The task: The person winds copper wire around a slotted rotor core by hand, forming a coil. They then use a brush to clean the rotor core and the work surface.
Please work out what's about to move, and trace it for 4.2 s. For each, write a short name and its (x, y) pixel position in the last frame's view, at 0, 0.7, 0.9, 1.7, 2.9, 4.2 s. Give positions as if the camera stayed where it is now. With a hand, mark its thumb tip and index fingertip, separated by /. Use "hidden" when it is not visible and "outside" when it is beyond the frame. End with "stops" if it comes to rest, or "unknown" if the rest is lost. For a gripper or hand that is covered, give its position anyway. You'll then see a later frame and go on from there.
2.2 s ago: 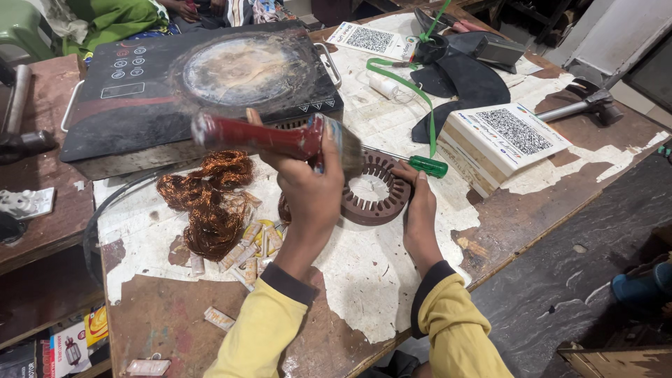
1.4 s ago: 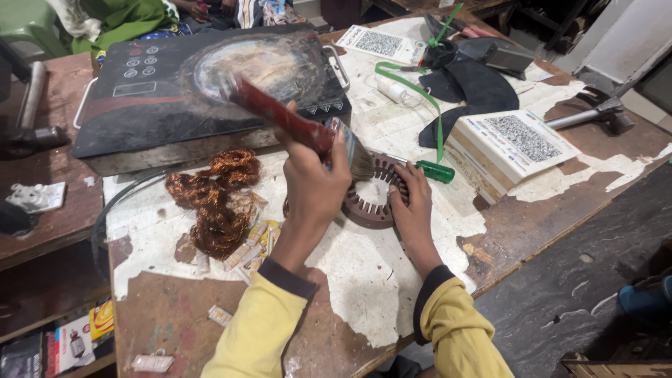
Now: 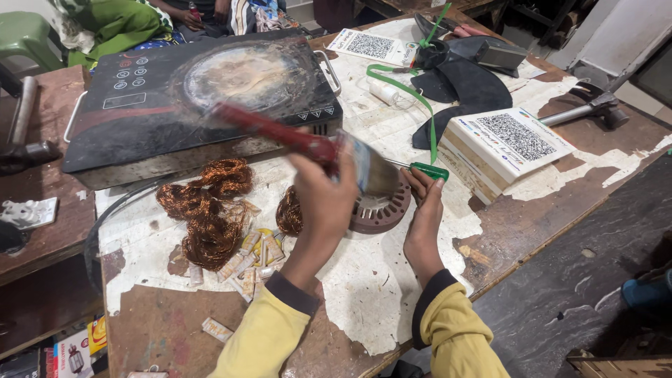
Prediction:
red-handled paintbrush: (315, 149) (219, 146) (210, 151) (216, 213) stops
left hand: (347, 143)/(307, 122) (247, 145)/(178, 151) (243, 149)/(161, 154) (366, 204)/(368, 182) (320, 171)/(322, 152) (411, 229)/(402, 179)
right hand: (444, 181)/(412, 169) (440, 179)/(410, 170) (435, 177)/(408, 170) (386, 193)/(381, 193) (409, 177)/(396, 168) (453, 181)/(418, 166)

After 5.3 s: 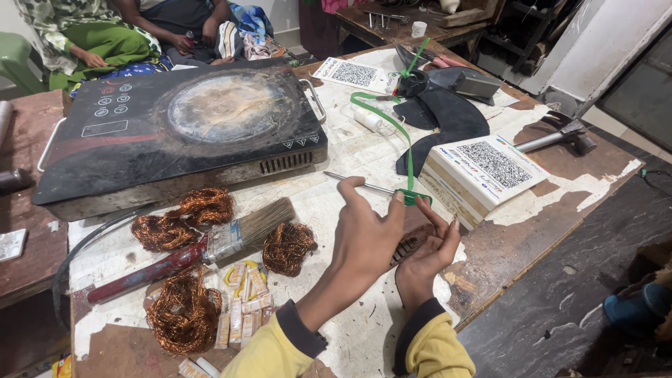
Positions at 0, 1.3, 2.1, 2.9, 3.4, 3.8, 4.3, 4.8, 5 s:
red-handled paintbrush: (200, 252) (200, 252) (200, 252) (200, 252) (200, 252) (211, 244) (206, 250) (206, 231) (209, 231)
brown slotted rotor core: (404, 239) (356, 222) (358, 223) (355, 222) (375, 243) stops
green-handled screwdriver: (385, 190) (388, 192) (388, 220) (386, 222) (413, 220) stops
left hand: (399, 195)/(358, 182) (350, 182)/(317, 180) (358, 188)/(331, 176) (347, 184)/(306, 158) (356, 195)/(331, 152) (223, 256)/(217, 199) (227, 264)/(217, 202) (211, 236)/(205, 197) (199, 232)/(206, 190)
right hand: (458, 222)/(420, 201) (390, 207)/(399, 184) (420, 228)/(405, 210) (418, 220)/(406, 207) (424, 206)/(414, 203) (422, 206)/(411, 205) (423, 205)/(409, 205) (421, 203)/(400, 205) (413, 207)/(398, 208)

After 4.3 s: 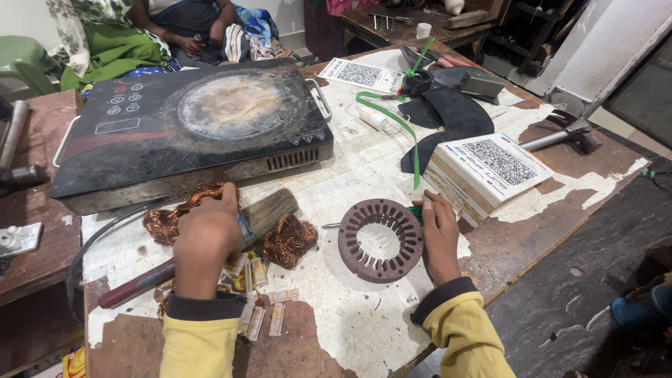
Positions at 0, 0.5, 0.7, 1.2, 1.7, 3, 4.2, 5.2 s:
red-handled paintbrush: (215, 244) (216, 225) (219, 224) (241, 186) (335, 196) (365, 185) (305, 150) (319, 148)
left hand: (234, 260)/(225, 199) (219, 232)/(214, 194) (207, 227)/(214, 186) (227, 184)/(256, 125) (329, 200)/(364, 153) (395, 206)/(332, 144) (330, 164)/(281, 125) (345, 170)/(311, 145)
right hand: (428, 203)/(414, 204) (426, 201)/(405, 204) (418, 205)/(403, 207) (420, 204)/(413, 193) (403, 219)/(423, 187) (432, 215)/(426, 203) (445, 207)/(399, 199) (430, 206)/(391, 201)

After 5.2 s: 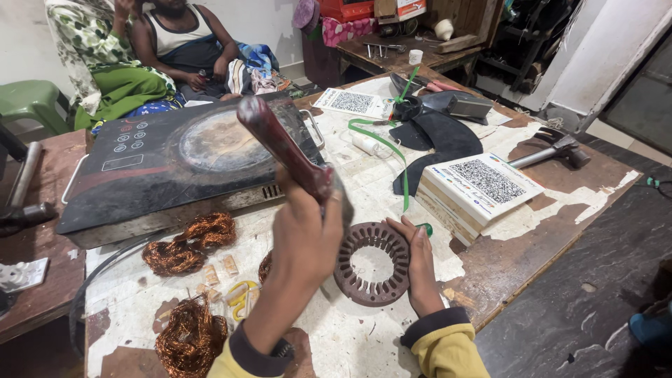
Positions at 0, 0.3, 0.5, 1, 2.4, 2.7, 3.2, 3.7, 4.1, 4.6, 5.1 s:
red-handled paintbrush: (310, 176) (335, 191) (327, 198) (369, 206) (335, 197) (348, 201) (352, 204) (344, 202) (365, 208) (358, 203) (363, 200)
left hand: (336, 195)/(303, 173) (350, 211)/(306, 169) (349, 213)/(300, 169) (381, 223)/(339, 177) (359, 213)/(316, 180) (367, 222)/(328, 175) (370, 221)/(328, 184) (361, 219)/(330, 190) (380, 227)/(347, 192) (374, 222)/(342, 192) (377, 222)/(349, 191)

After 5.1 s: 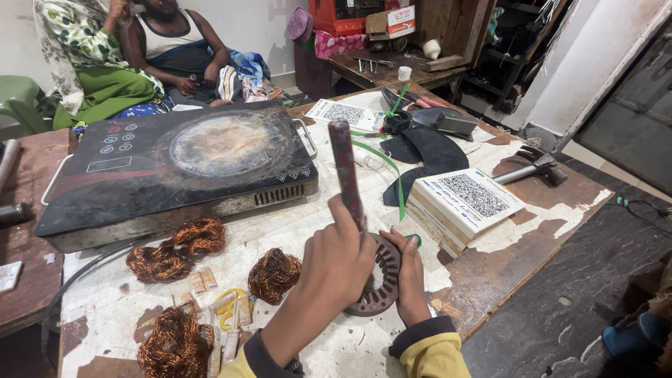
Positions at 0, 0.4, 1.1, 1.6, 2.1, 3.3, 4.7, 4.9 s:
red-handled paintbrush: (354, 210) (357, 208) (347, 213) (346, 212) (362, 220) (333, 204) (361, 220) (361, 219)
left hand: (367, 232)/(341, 201) (369, 232)/(346, 201) (368, 228)/(338, 195) (363, 233)/(329, 201) (368, 243)/(350, 197) (354, 222)/(313, 187) (374, 239)/(337, 199) (374, 238)/(337, 200)

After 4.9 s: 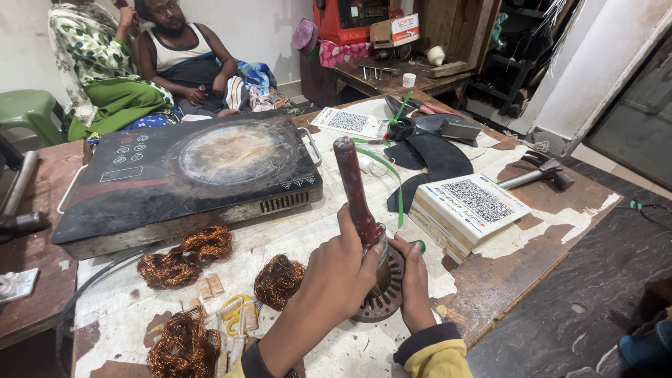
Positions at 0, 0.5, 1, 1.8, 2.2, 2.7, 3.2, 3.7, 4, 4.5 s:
red-handled paintbrush: (364, 226) (363, 223) (341, 215) (358, 220) (357, 220) (366, 222) (351, 218) (350, 216) (337, 209) (340, 208)
left hand: (378, 245)/(341, 206) (380, 239)/(351, 209) (361, 227)/(336, 207) (373, 234)/(347, 203) (375, 236)/(347, 206) (379, 244)/(354, 213) (372, 235)/(353, 223) (369, 236)/(345, 218) (358, 233)/(334, 213) (358, 237)/(334, 216)

